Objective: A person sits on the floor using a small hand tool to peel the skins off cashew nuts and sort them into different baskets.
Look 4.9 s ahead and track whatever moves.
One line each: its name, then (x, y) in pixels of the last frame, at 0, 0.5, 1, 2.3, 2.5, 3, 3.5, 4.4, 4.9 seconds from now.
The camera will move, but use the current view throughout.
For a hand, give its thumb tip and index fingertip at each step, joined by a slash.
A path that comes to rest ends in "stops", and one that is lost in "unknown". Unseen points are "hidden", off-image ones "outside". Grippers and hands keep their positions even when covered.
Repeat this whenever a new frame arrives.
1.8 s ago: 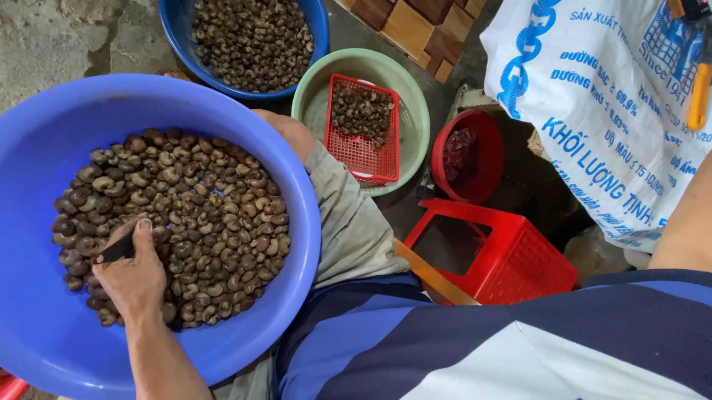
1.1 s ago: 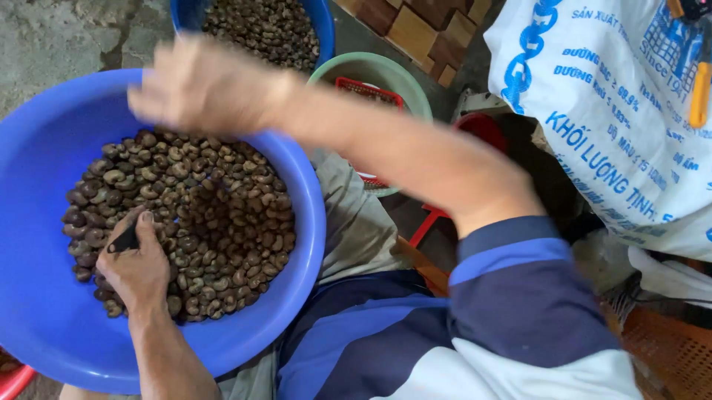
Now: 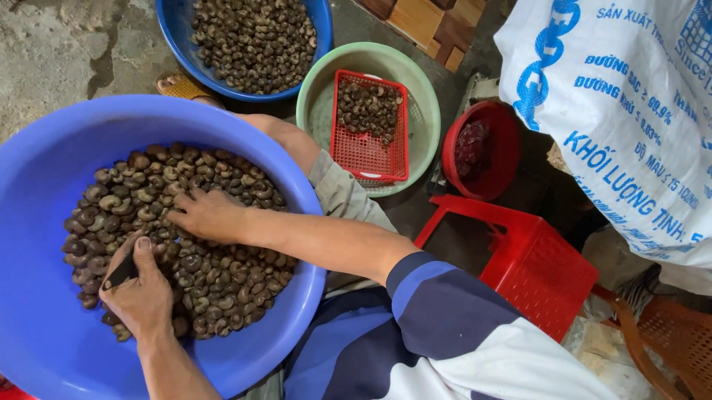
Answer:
small black peeling knife: (122, 270) (102, 283) (94, 285) (99, 280) stops
cashew nut: hidden (152, 239) (135, 234) (144, 232) stops
left hand: (141, 243)/(140, 235) (123, 244)/(126, 237) (111, 251)/(116, 240) (115, 252)/(116, 243) stops
right hand: (189, 219)/(172, 208) (154, 246)/(152, 234) (142, 238)/(137, 233) (145, 244)/(138, 227) (146, 244)/(142, 228) (151, 246)/(144, 228) (155, 247)/(145, 224) (157, 245)/(149, 220) (156, 246)/(151, 223)

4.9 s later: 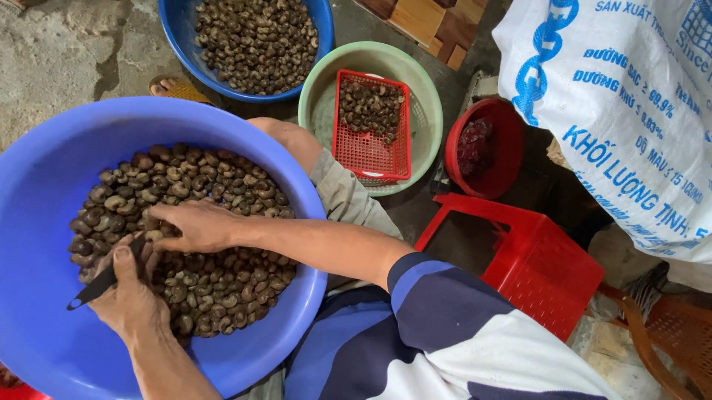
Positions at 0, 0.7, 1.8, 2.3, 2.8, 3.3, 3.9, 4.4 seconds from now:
small black peeling knife: (106, 278) (110, 277) (102, 290) (90, 293) (105, 281) (111, 283) (122, 286) (121, 289)
cashew nut: (154, 237) (158, 235) (138, 243) (159, 187) (359, 134) hidden hidden hidden
left hand: (125, 249)/(126, 241) (129, 247)/(131, 241) (100, 267)/(117, 250) (99, 267)/(107, 255) (114, 261)/(123, 249) (118, 267)/(117, 260) (123, 267)/(136, 249) (123, 266)/(136, 248)
right hand: (161, 246)/(156, 224) (167, 244)/(160, 219) (145, 245)/(146, 241) (174, 199)/(159, 187) (357, 132)/(362, 125) (153, 221)/(133, 210) (148, 239)/(169, 238) (149, 250)/(154, 243)

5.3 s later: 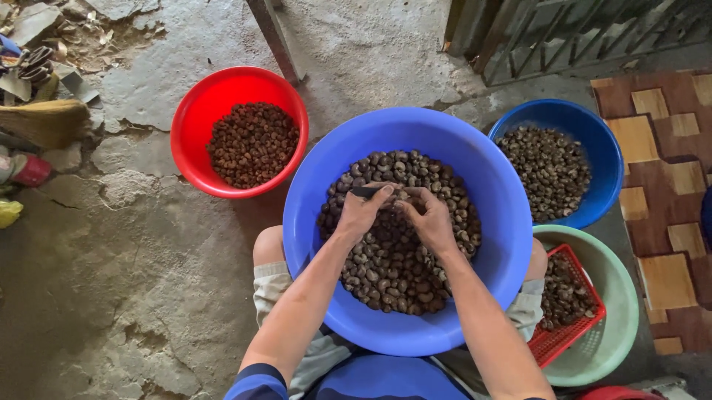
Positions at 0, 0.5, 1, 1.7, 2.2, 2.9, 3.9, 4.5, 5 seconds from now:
cashew nut: (398, 197) (402, 197) (403, 198) (402, 200) (405, 199) (406, 192) (406, 187) (429, 181) (575, 274)
left hand: (393, 188)/(396, 186) (395, 191)/(400, 191) (396, 193)/(401, 193) (398, 192)/(402, 192) (399, 193)/(402, 193) (397, 187)/(402, 185) (393, 185)/(400, 180) (391, 181)/(394, 180) (376, 177)/(382, 174)
right hand: (400, 202)/(405, 193) (403, 200)/(413, 193) (404, 203)/(414, 196) (404, 204)/(416, 197) (403, 203)/(417, 198) (415, 191)/(406, 193) (416, 189)/(410, 189) (434, 190)/(436, 190) (578, 273)/(582, 276)

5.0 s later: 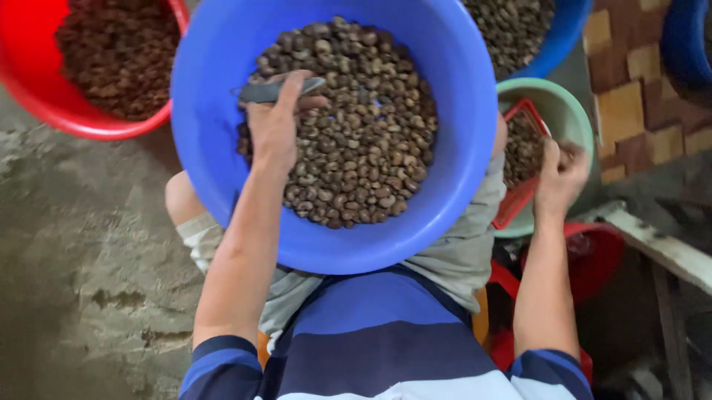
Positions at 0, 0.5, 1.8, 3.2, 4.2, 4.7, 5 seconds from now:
small black peeling knife: (273, 91) (257, 95) (298, 93) (282, 91) (272, 84) (274, 82) (291, 79)
cashew nut: hidden hidden (335, 79) (335, 81) (532, 122) hidden hidden
left hand: (292, 81)/(300, 73) (284, 76)/(286, 65) (328, 89)/(332, 82) (311, 78)/(322, 66) (297, 76)/(300, 64) (304, 77)/(307, 67) (326, 72)/(327, 65)
right hand: (553, 138)/(557, 140) (341, 80)/(338, 58) (339, 91)/(346, 77) (344, 86)/(334, 73) (527, 124)/(538, 103) (362, 102)/(362, 78) (362, 109)/(366, 79)

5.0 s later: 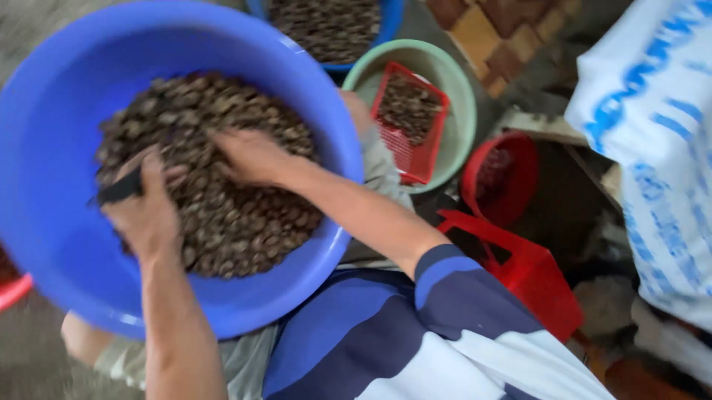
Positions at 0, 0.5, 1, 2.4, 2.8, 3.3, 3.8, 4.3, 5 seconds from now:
small black peeling knife: (125, 187) (140, 186) (117, 188) (120, 189) (113, 195) (93, 201) (108, 195) (121, 195) (131, 187)
cashew nut: hidden (191, 149) (164, 153) (171, 153) (165, 151) (197, 119) (403, 114) hidden hidden
left hand: (157, 161)/(158, 153) (165, 163)/(168, 155) (130, 167)/(134, 162) (140, 162)/(154, 146) (139, 167)/(152, 149) (124, 168)/(136, 155) (132, 173)/(134, 158) (138, 177)/(133, 164) (149, 165)/(154, 151)
right hand: (230, 165)/(217, 138) (196, 160)/(190, 139) (167, 170)/(158, 134) (176, 155)/(162, 146) (172, 150)/(160, 146) (211, 129)/(199, 123) (393, 111)/(394, 102) (223, 173)/(212, 156) (173, 158)/(164, 148)

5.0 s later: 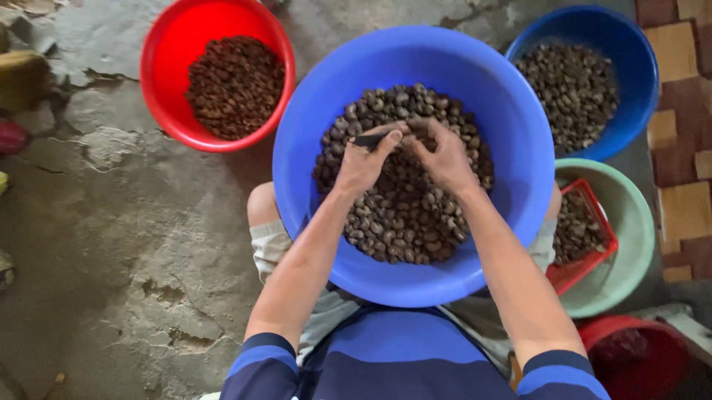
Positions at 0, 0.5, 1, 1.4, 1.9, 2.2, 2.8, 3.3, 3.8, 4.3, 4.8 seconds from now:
cashew nut: (406, 136) (404, 140) (401, 138) (400, 135) (408, 140) (408, 140) (405, 137) (405, 134) (407, 134) (408, 132) (598, 153)
right hand: (412, 140)/(410, 130) (408, 141)/(406, 129) (406, 140)/(408, 135) (405, 141)/(405, 132) (410, 143)/(414, 127) (410, 147)/(414, 129) (409, 142)/(412, 127) (410, 139)/(409, 125) (413, 137)/(409, 126) (416, 134)/(408, 126) (587, 163)/(598, 150)

